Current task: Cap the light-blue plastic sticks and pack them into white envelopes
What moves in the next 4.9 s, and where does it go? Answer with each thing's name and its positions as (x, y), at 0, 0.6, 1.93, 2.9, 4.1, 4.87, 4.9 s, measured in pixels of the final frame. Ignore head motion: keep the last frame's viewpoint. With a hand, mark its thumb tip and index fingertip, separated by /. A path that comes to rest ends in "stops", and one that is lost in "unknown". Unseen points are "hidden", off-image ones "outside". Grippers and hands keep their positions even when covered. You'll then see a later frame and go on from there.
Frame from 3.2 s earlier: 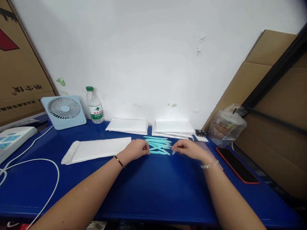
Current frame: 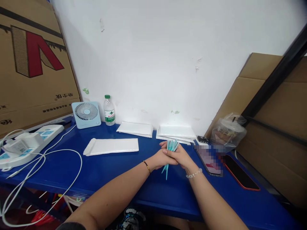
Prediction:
white padded envelope: (112, 146) (112, 146) (152, 138) (161, 134) (175, 132) (177, 130) (178, 129)
bunch of light-blue plastic sticks: (170, 155) (177, 147) (190, 134) (173, 115) hidden hidden hidden
left hand: (177, 164)/(177, 156) (129, 155)/(133, 137) (140, 136)/(143, 133) (154, 141)/(157, 135) (157, 138)/(159, 139) (137, 137)/(140, 139) (137, 137)/(139, 139)
right hand: (165, 151)/(163, 147) (170, 141)/(172, 143) (191, 123)/(188, 128) (161, 118)/(165, 116) (195, 111)/(189, 110) (186, 125)/(192, 123) (185, 123)/(191, 120)

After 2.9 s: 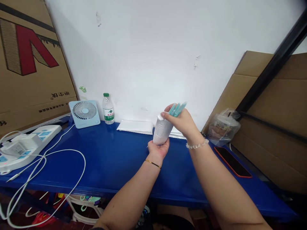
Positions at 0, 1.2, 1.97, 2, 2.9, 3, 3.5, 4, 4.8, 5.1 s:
white padded envelope: (162, 130) (176, 128) (176, 126) stops
white padded envelope: (136, 125) (136, 125) (136, 125) (136, 125) (136, 128) (144, 124) (162, 120) (155, 114) (123, 144) (121, 144)
bunch of light-blue plastic sticks: hidden hidden hidden hidden hidden hidden hidden (171, 140) (162, 148) (166, 148)
left hand: (156, 138)/(158, 132) (159, 135)/(161, 136) (138, 135)/(140, 136) (138, 135)/(140, 136) (135, 122)/(131, 119) (147, 118)/(140, 113) (175, 117)/(164, 109) (165, 109)/(156, 103) (136, 153)/(139, 137) (166, 147)/(163, 138)
right hand: (164, 114)/(168, 113) (196, 107)/(190, 106) (185, 121)/(190, 119) (183, 119)/(189, 116) (173, 132)/(163, 130) (173, 134)/(163, 133) (171, 135)/(170, 137) (177, 134)/(177, 139) (172, 137)/(172, 143) (170, 138)/(169, 142)

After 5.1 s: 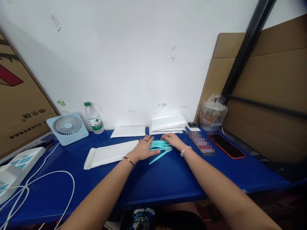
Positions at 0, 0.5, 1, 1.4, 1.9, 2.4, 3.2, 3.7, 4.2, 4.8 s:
bunch of light-blue plastic sticks: (160, 147) (165, 149) (167, 147) (166, 151) (161, 155) stops
left hand: (157, 147)/(154, 138) (174, 165)/(163, 144) (178, 168)/(165, 147) (167, 152)/(161, 139) (156, 145)/(155, 145) (155, 145)/(154, 143) (158, 142)/(156, 139) unknown
right hand: (162, 136)/(162, 140) (169, 132)/(166, 135) (168, 134)/(165, 134) (170, 133)/(167, 133) (167, 144)/(168, 143) (172, 142)/(173, 142) (173, 143)/(173, 140) (173, 141)/(173, 141) (170, 141)/(170, 142) (169, 147)/(170, 147)

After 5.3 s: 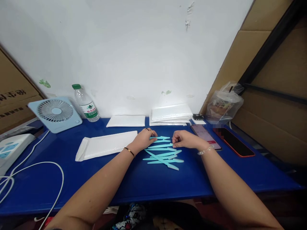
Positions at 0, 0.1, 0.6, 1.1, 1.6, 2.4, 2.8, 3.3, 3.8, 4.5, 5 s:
left hand: (157, 139)/(157, 137) (158, 139)/(158, 137) (158, 140)/(157, 142) (161, 147)/(159, 148) (161, 146)/(159, 142) (158, 140)/(153, 144) (155, 140)/(153, 140) (161, 146)/(159, 144) (163, 148)/(159, 149) (164, 158)/(160, 156) (158, 143)/(155, 141)
right hand: (173, 148)/(175, 145) (173, 146)/(175, 145) (175, 140)/(177, 140) (170, 147)/(172, 147) (177, 147)/(176, 144) (178, 146)/(180, 145) (199, 121)/(196, 120) (203, 118)/(203, 117) (174, 137)/(174, 141) (174, 155)/(174, 151) (180, 149)/(180, 145)

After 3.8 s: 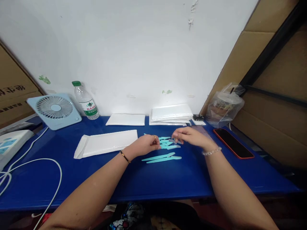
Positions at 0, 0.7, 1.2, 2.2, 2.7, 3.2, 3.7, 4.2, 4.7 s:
light-blue plastic stick: (164, 160) (164, 160) (164, 160) (156, 131) (157, 135) (161, 143) (159, 159) stops
small clear plastic cap: hidden hidden hidden (174, 127) (168, 133) (171, 140) hidden hidden hidden
left hand: (162, 148)/(158, 149) (163, 158)/(159, 156) (158, 142)/(154, 141) (156, 131)/(156, 137) (155, 135)/(155, 137) (162, 147)/(160, 148) (156, 145)/(155, 143) stops
right hand: (174, 137)/(174, 141) (173, 155)/(173, 151) (179, 150)/(180, 145) (179, 126)/(177, 128) (172, 131)/(169, 130) (171, 138)/(169, 138) (178, 147)/(177, 147) (174, 143)/(173, 143) (171, 140)/(170, 140)

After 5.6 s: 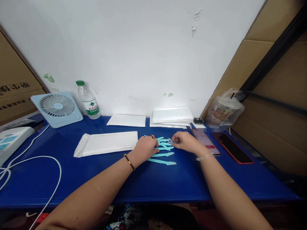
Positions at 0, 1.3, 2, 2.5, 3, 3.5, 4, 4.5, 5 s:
left hand: (159, 150)/(157, 148) (155, 138)/(153, 139) (154, 139)/(152, 139) (157, 151)/(155, 148) (154, 144)/(152, 146) (159, 148)/(156, 144) (152, 138)/(152, 139) (153, 137)/(153, 139) (160, 147)/(157, 145)
right hand: (175, 145)/(174, 143) (175, 132)/(176, 132) (174, 130)/(173, 132) (179, 147)/(180, 145) (174, 144)/(174, 145) (171, 142)/(172, 144) (169, 136)/(170, 137) (169, 138)/(168, 139) (179, 139)/(177, 139)

